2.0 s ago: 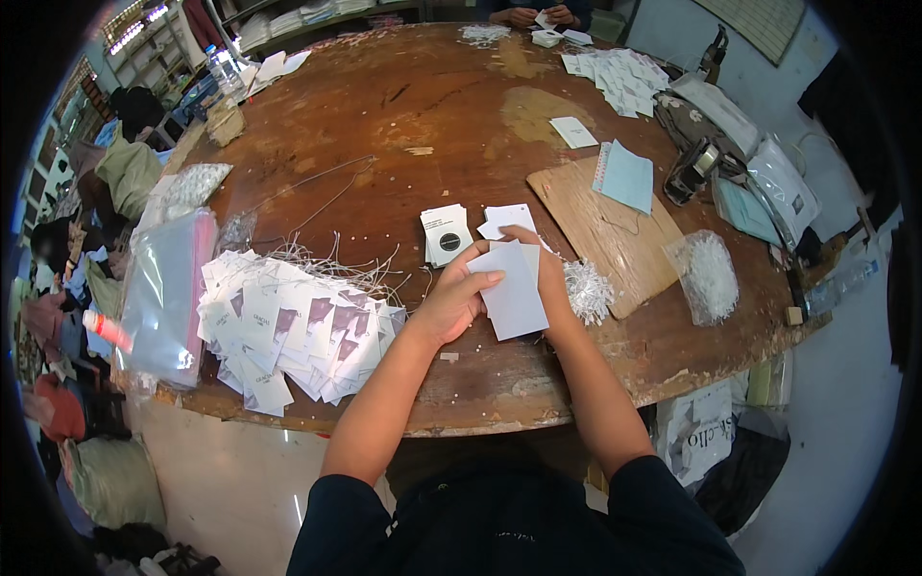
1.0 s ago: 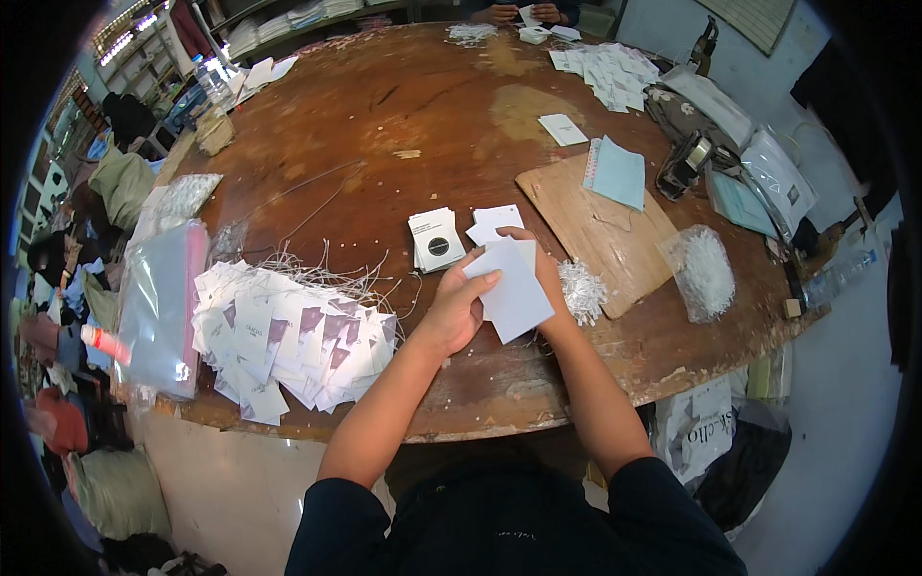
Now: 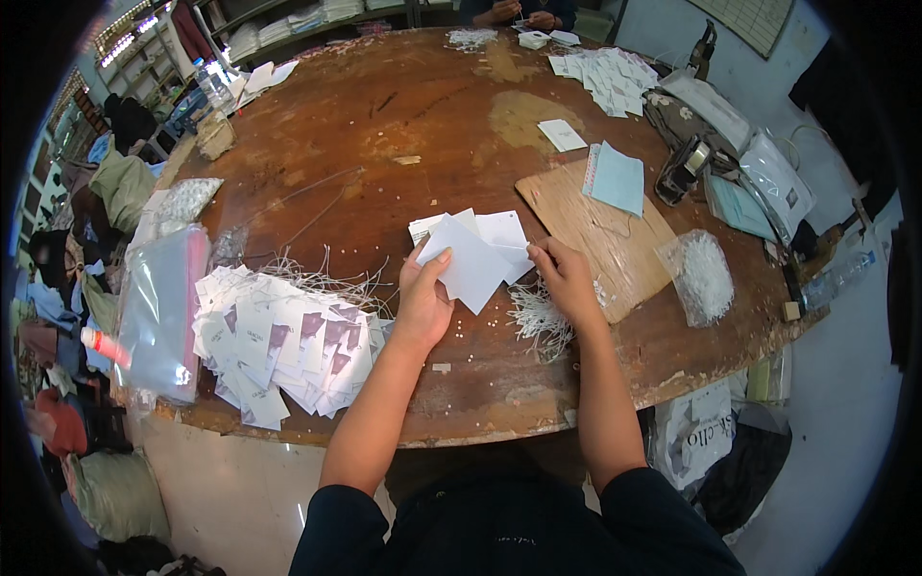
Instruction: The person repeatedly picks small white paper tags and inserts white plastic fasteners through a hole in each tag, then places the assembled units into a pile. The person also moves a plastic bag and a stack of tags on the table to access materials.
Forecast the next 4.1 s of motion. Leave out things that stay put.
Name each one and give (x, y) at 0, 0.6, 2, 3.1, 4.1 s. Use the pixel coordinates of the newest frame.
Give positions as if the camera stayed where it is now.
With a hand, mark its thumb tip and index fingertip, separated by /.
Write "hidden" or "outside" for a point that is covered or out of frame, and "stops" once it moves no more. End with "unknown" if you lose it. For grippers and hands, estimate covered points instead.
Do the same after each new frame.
pair of white paper tags: (467, 262) (492, 282) (489, 262) (286, 329) (286, 329)
printed tag with black circle: (425, 230) (425, 230) (425, 230) (439, 245) (417, 218)
left hand: (448, 252)/(451, 227) (487, 274)/(481, 249) (492, 297)/(507, 270) (450, 270)/(426, 226) (431, 247)/(377, 200)
right hand: (531, 251)/(535, 258) (520, 256)/(519, 248) (512, 262)/(513, 265) (506, 277)/(520, 257) (495, 274)/(509, 241)

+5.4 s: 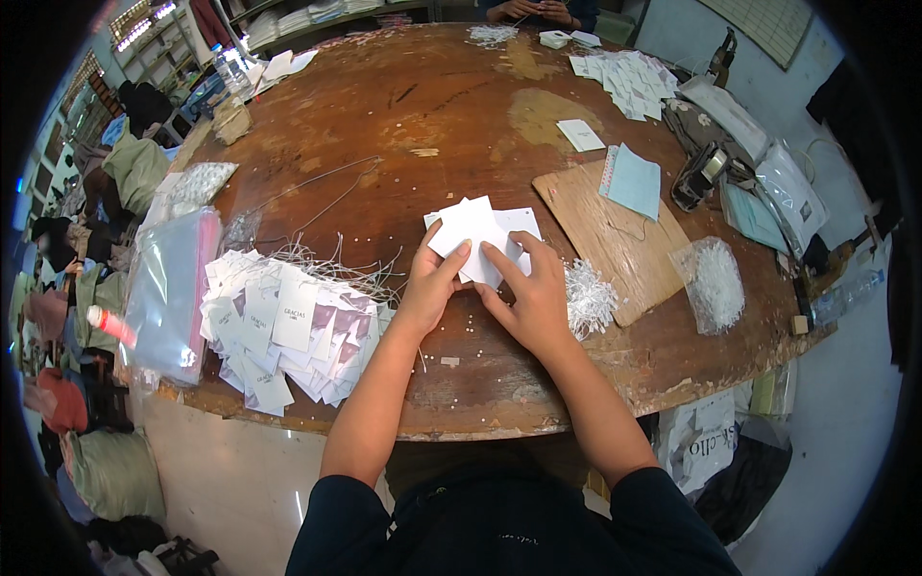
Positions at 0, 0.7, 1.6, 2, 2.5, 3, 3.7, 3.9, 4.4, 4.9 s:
printed tag with black circle: (473, 230) (464, 227) (511, 277) (518, 287) (493, 254) (493, 258) (508, 278) (510, 278) (509, 276) (472, 268)
plain white paper tag: (468, 240) (466, 242) (507, 288) (513, 298) (489, 265) (491, 266) (506, 284) (508, 284) (510, 276) (471, 271)
white plastic string fastener: hidden (574, 253) (535, 248) (533, 254) (530, 262) (591, 243) (526, 251) (528, 250) (521, 259) hidden
left hand: (465, 242)/(461, 215) (459, 240)/(452, 213) (495, 279)/(506, 253) (500, 285)/(517, 261) (475, 260)/(486, 238) (481, 258)/(485, 235) (505, 279)/(501, 252) (507, 280)/(503, 256) (505, 293)/(508, 260) (477, 298)/(492, 286)
right hand: (485, 288)/(489, 248) (576, 251)/(584, 251) (518, 264)/(522, 243) (529, 267)/(532, 236) (535, 259)/(540, 271) (608, 229)/(598, 248) (527, 257)/(533, 255) (531, 255)/(537, 252) (529, 255)/(535, 256) (556, 238)/(556, 254)

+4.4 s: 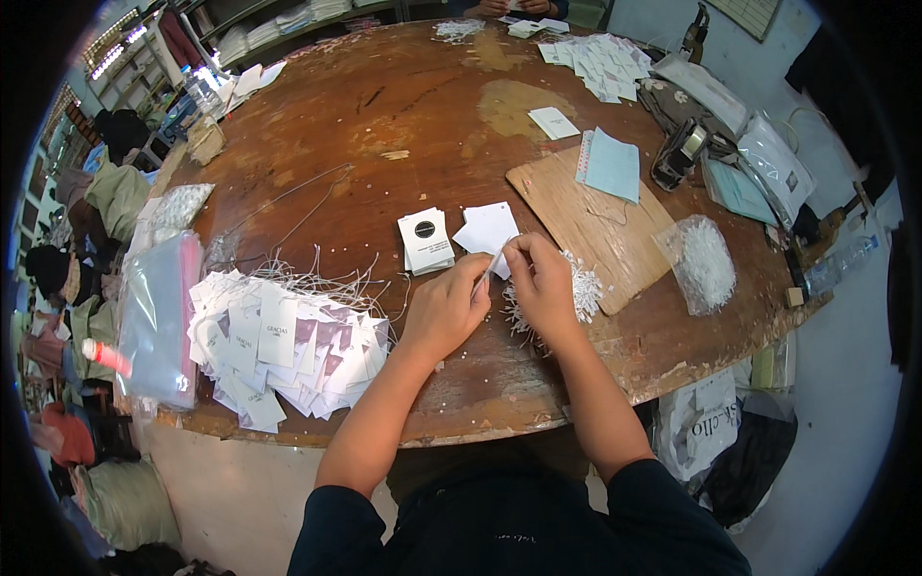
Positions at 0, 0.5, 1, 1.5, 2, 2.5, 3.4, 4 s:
printed tag with black circle: (487, 274) (448, 269) (287, 308) stops
plain white paper tag: (488, 274) (448, 272) hidden hidden hidden hidden hidden hidden
printed tag with black circle: (425, 236) (425, 236) (425, 236) (428, 239) (394, 216) (369, 227) (457, 243) (445, 236)
plain white paper tag: (488, 228) (488, 228) (488, 228) (488, 228) (488, 228) (480, 253) (454, 240) (408, 260)
left hand: (485, 291)/(485, 257) (456, 299)/(470, 285) (407, 277)/(383, 237) (439, 278)/(415, 217) (425, 243)/(374, 191) (361, 219)/(365, 197) (463, 264)/(462, 235) (428, 254)/(439, 226)
right hand: (506, 251)/(512, 251) (534, 230)/(535, 246) (493, 270)/(509, 244) (492, 267)/(507, 240) (492, 268)/(506, 242) (489, 269)/(504, 241) (483, 267)/(503, 224) (458, 294)/(463, 250)

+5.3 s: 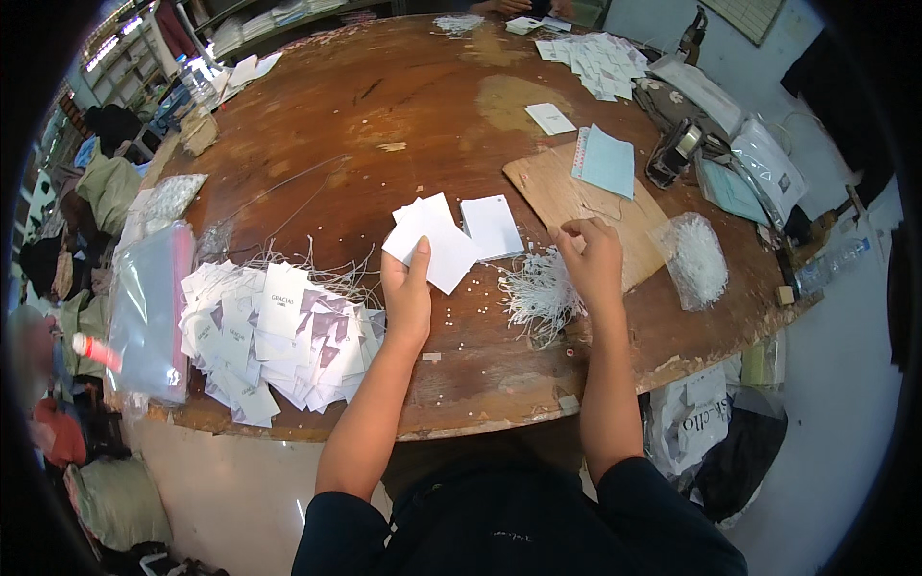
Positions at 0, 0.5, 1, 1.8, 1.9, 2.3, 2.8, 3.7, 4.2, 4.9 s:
printed tag with black circle: (429, 230) (448, 241) (475, 266) (470, 255) (478, 260) (479, 268) (477, 266) (352, 291) (291, 305) (291, 305)
plain white paper tag: (431, 246) (451, 255) (476, 278) (465, 270) (468, 273) (470, 274) (471, 267) hidden hidden (317, 322)
white plastic string fastener: (556, 239) (556, 251) (558, 207) (542, 228) (503, 234) (490, 242) (483, 246) hidden hidden hidden
left hand: (422, 242)/(417, 228) (445, 249)/(436, 230) (465, 265)/(469, 245) (458, 260)/(455, 246) (464, 264)/(460, 250) (469, 270)/(466, 252) (471, 279)/(470, 254) (374, 282)/(353, 232) (433, 247)/(423, 195) (453, 236)/(403, 189)
right hand: (546, 242)/(556, 231) (559, 244)/(564, 243) (554, 209)/(549, 200) (541, 225)/(541, 231) (512, 231)/(514, 232) (490, 244)/(495, 244) (490, 244)/(492, 243) (470, 255)/(476, 249) (478, 254)/(483, 250) (481, 251)/(486, 248)

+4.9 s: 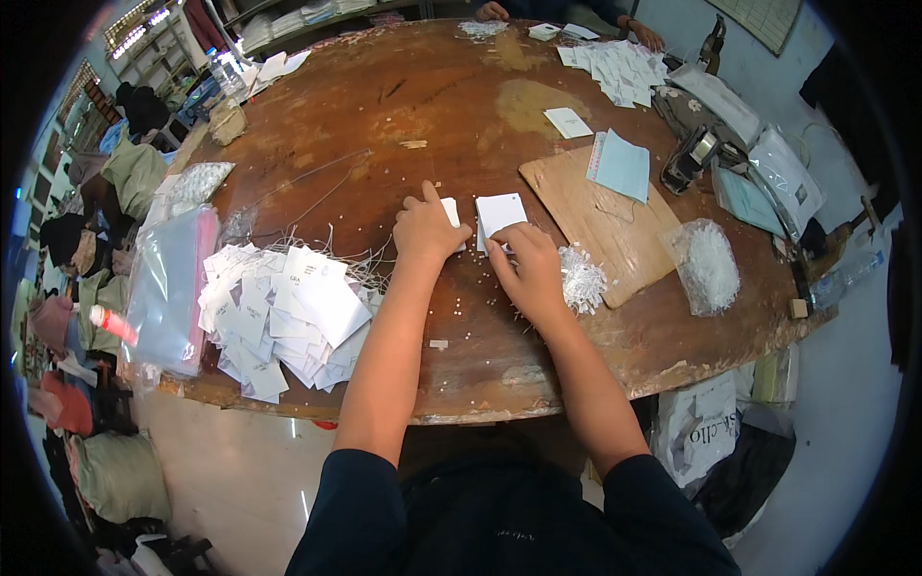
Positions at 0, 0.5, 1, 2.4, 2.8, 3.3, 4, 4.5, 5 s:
printed tag with black circle: (448, 215) (437, 220) (452, 225) (440, 223) (489, 236) (457, 258) (457, 259) (442, 244) (462, 250)
plain white paper tag: (501, 216) (501, 216) (501, 216) (501, 216) (501, 216) (501, 216) (499, 215) (428, 242) (443, 253)
left hand: (467, 232)/(422, 185) (431, 238)/(463, 232) (433, 245)/(466, 230) (444, 253)/(455, 200) (500, 265)/(490, 192) (444, 240)/(462, 234) (448, 243)/(466, 242) (423, 237)/(449, 229) (366, 279)/(326, 265)
right hand: (491, 245)/(497, 242) (499, 239)/(504, 238) (497, 240)/(503, 239) (506, 236)/(513, 235) (489, 239)/(487, 232) (495, 251)/(519, 227) (510, 245)/(526, 231) (459, 281)/(465, 243) (470, 257)/(473, 253)

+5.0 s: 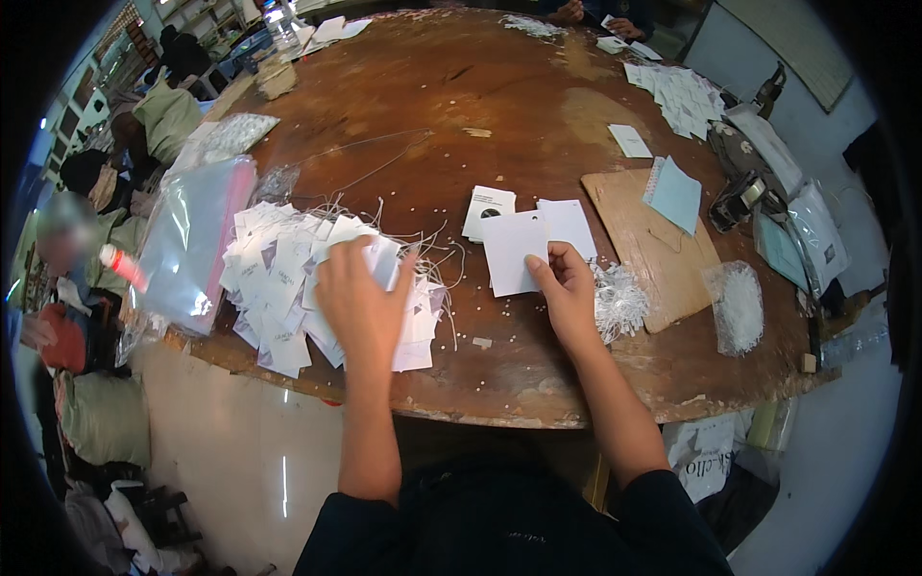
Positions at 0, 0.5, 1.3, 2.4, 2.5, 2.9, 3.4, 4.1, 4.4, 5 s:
printed tag with black circle: (519, 251) (471, 286) (488, 272) (497, 242) (510, 250) (509, 253) (517, 261) (523, 264) (521, 264) (515, 260)
plain white paper tag: (516, 253) (458, 294) (477, 283) (509, 263) (510, 263) (508, 260) (514, 266) stops
left hand: (417, 263)/(376, 241) (376, 277)/(356, 261) (487, 258)/(482, 228) (462, 241)/(482, 231) (472, 247)/(491, 233) (495, 252)/(496, 237) (493, 253)/(506, 242) (492, 254)/(508, 243) (506, 263)/(507, 247) (504, 264)/(503, 250)
right hand: (528, 259)/(529, 255) (486, 292)/(487, 286) (505, 278)/(501, 265) (522, 265)/(528, 249) (518, 266)/(532, 250) (517, 266)/(533, 251) (529, 259)/(528, 253) (543, 252)/(535, 255) (542, 251)/(537, 254) (593, 266)/(600, 266)

